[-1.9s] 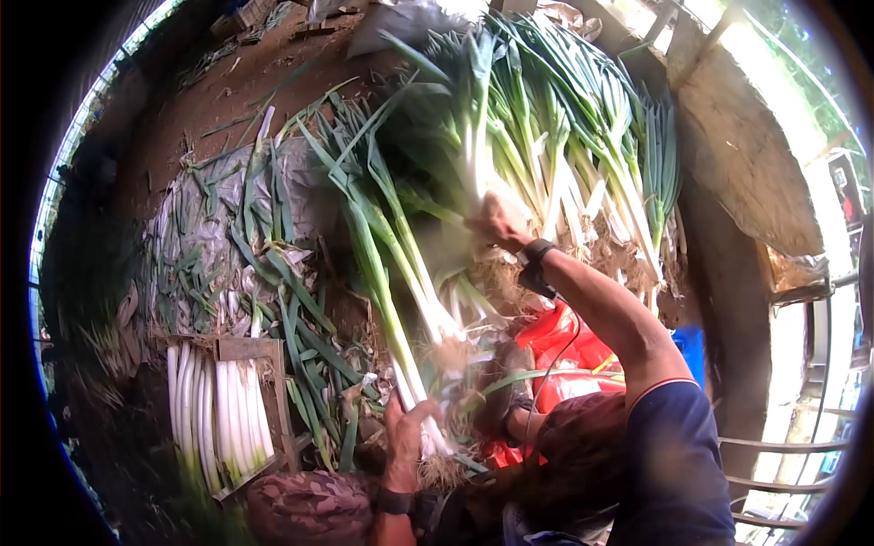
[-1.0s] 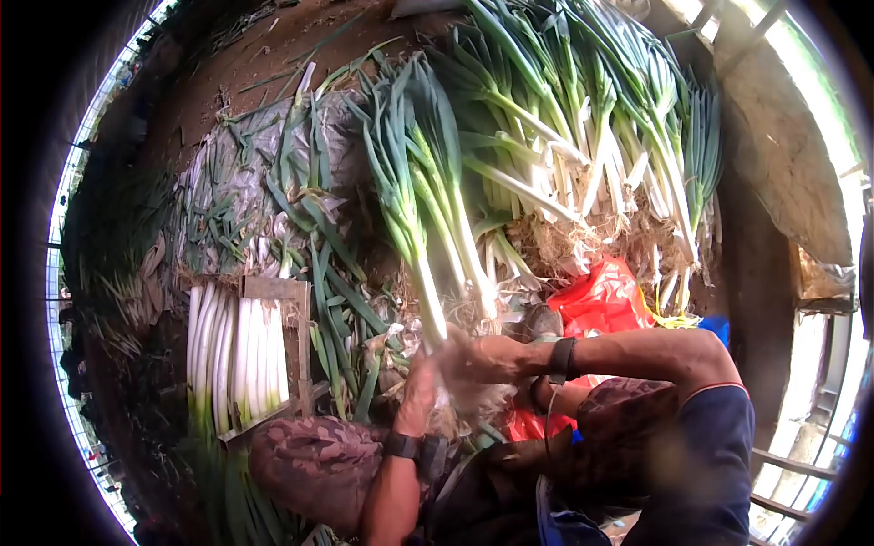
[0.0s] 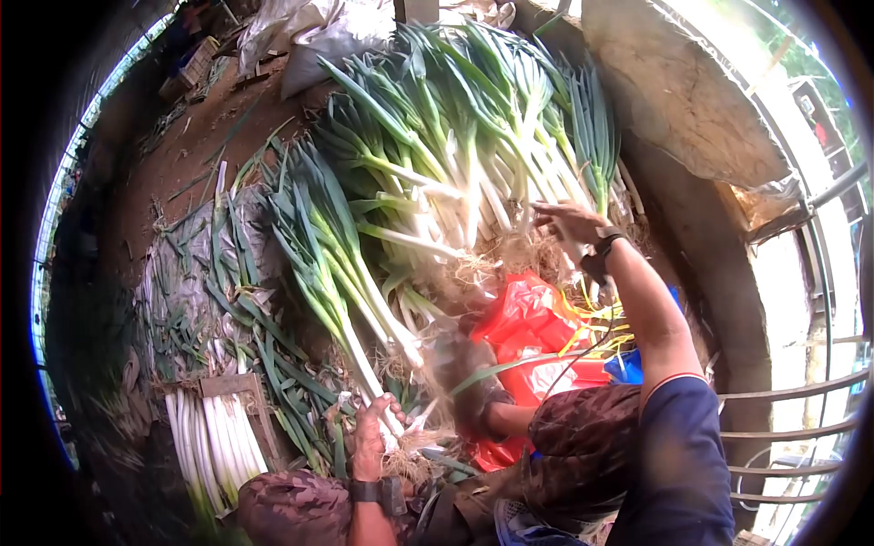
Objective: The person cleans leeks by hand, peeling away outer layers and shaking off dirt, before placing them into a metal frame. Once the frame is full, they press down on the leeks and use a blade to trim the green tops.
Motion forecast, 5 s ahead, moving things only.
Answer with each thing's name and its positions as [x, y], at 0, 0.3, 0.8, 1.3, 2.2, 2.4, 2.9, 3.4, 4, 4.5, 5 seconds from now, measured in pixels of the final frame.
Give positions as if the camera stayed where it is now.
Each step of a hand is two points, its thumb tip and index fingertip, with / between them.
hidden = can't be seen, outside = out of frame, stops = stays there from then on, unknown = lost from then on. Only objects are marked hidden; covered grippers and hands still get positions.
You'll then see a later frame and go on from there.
bunch of leeks: [336, 314] [338, 314] [338, 316] [308, 326] [309, 382] [289, 422] [347, 537] outside outside outside hidden
single long leek: [526, 147] [523, 144] [429, 181] [429, 181] [429, 181] [429, 181] [429, 181] hidden hidden hidden hidden
left hand: [386, 394]/[387, 393] [389, 394]/[390, 393] [389, 398]/[387, 391] [350, 418]/[359, 411] [353, 458]/[367, 443] [357, 505]/[361, 483] outside outside outside outside unknown
right hand: [536, 202]/[538, 208] [503, 215]/[511, 209] [516, 196]/[531, 186] [448, 180]/[452, 180] [407, 434]/[395, 418] [369, 453]/[316, 435] outside unknown

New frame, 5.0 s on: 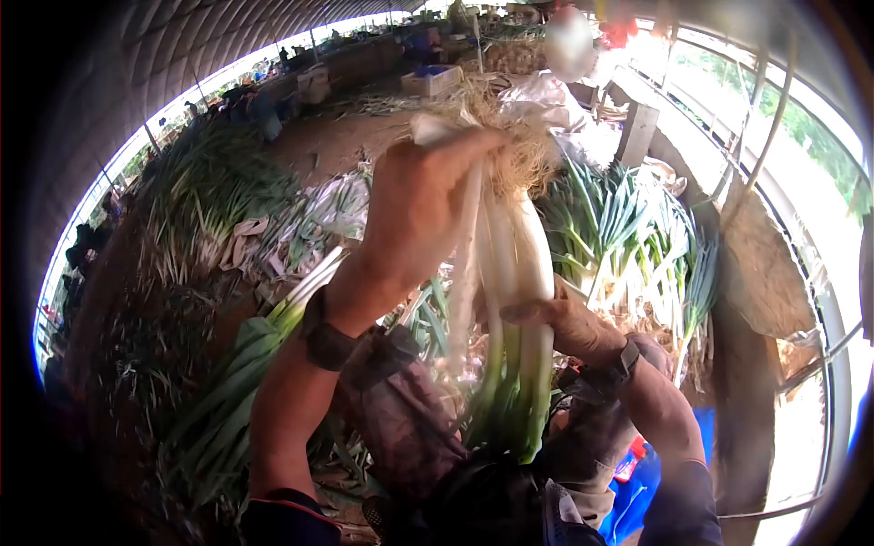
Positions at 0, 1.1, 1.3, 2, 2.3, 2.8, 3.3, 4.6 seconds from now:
bunch of leeks: [519, 325] [578, 254] [546, 271] [223, 334] [128, 261] [311, 335] [304, 332] [303, 322]
left hand: [482, 154]/[506, 130] [520, 317]/[503, 226] [588, 295]/[555, 222] [191, 136]/[182, 49] [123, 277]/[125, 217] [305, 330]/[305, 295] [289, 361]/[280, 325] [305, 359]/[290, 332]
right hand: [510, 310]/[483, 287] [590, 180]/[576, 158] [504, 181]/[504, 153] [244, 20]/[215, 20] [443, 223]/[411, 210] [386, 300]/[385, 288] [342, 306]/[343, 278] [517, 335]/[541, 316]

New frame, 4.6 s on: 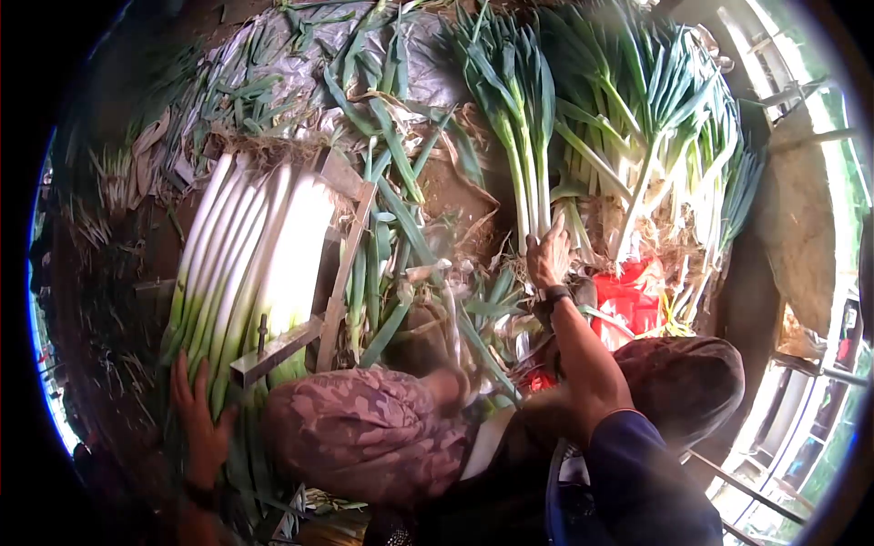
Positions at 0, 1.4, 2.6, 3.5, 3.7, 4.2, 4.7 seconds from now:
bunch of leeks: [530, 161] [497, 393] [561, 360] [554, 277] [327, 156] [306, 223] [346, 282]
green leek leaf: hidden hidden hidden hidden hidden [524, 412] outside
left hand: [237, 402]/[201, 357] [521, 435]/[554, 407] outside/[660, 508] [646, 453]/[640, 453] [580, 484]/[318, 460] [467, 539]/[233, 486] outside
right hand: [526, 236]/[563, 211] [591, 509]/[561, 480] outside unknown

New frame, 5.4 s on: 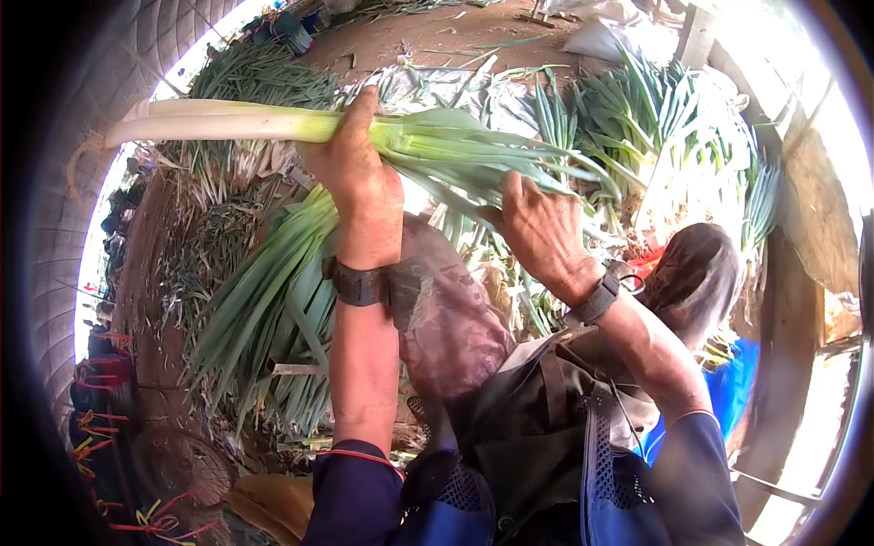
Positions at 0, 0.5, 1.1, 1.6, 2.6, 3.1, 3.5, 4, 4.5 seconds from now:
bunch of leeks: [341, 130] [317, 139] [107, 190] [91, 185] [317, 189] [327, 194] [314, 193] [319, 204] [323, 196]
left hand: [366, 86]/[332, 90] [334, 97]/[302, 106] [120, 130]/[108, 138] [95, 166]/[92, 152] [311, 193]/[306, 179] [321, 206]/[313, 184] [293, 256]/[272, 240] [288, 258]/[272, 238] [282, 266]/[272, 246]
right hand: [479, 201]/[509, 178] [523, 289]/[530, 296] [371, 182]/[368, 149] [445, 114]/[443, 101] [361, 170]/[361, 144] [343, 183]/[343, 178] unknown

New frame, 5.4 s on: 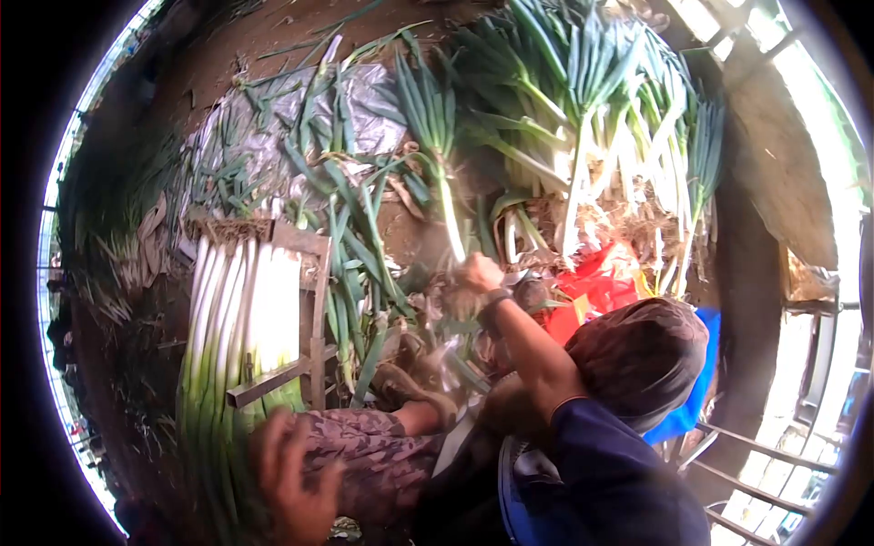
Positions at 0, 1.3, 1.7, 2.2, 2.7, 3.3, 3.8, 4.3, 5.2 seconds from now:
bunch of leeks: [442, 184] [550, 172] [531, 374] [605, 484] [465, 344] [425, 311] [540, 284] [614, 233] [410, 300]
left hand: [328, 456]/[303, 417] [479, 394]/[462, 358] [546, 392]/[497, 357] [610, 482]/[623, 461] outside outside/[279, 510] [477, 444]/[454, 396] [337, 377]/[328, 365] outside/[402, 516]
right hand: [454, 267]/[468, 264] [630, 210]/[626, 194] [657, 468]/[656, 461] outside unknown

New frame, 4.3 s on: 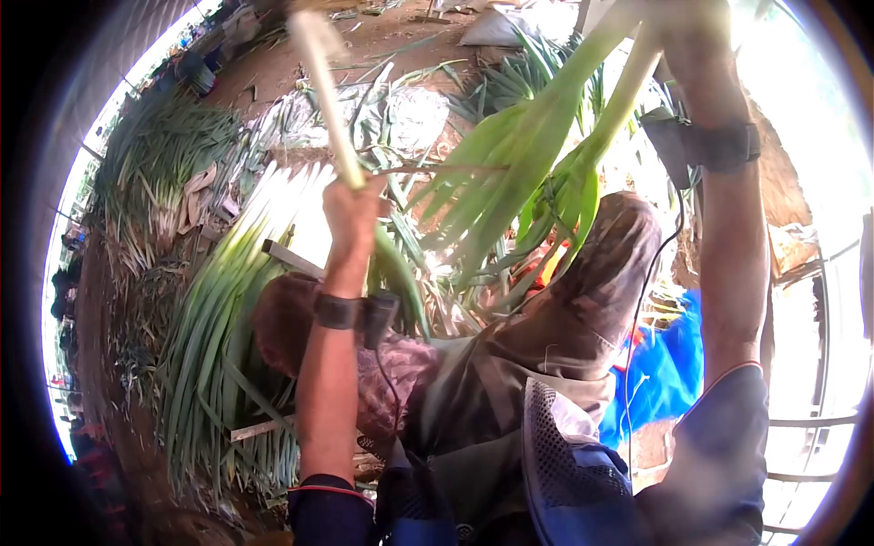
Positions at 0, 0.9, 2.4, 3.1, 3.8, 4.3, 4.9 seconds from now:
bunch of leeks: [553, 109] [438, 130] [349, 150] [307, 137] [339, 141] [345, 134] [274, 156]
left hand: [385, 173]/[378, 176] [436, 120]/[432, 107] [381, 147]/[378, 140] [336, 120]/[328, 113] [376, 130]/[368, 121] [378, 120]/[364, 116] [299, 125]/[295, 113]
right hand: outside outside [423, 209]/[418, 207] [370, 146]/[382, 125] [389, 188]/[399, 176] [405, 190]/[418, 195] [445, 237]/[460, 224]

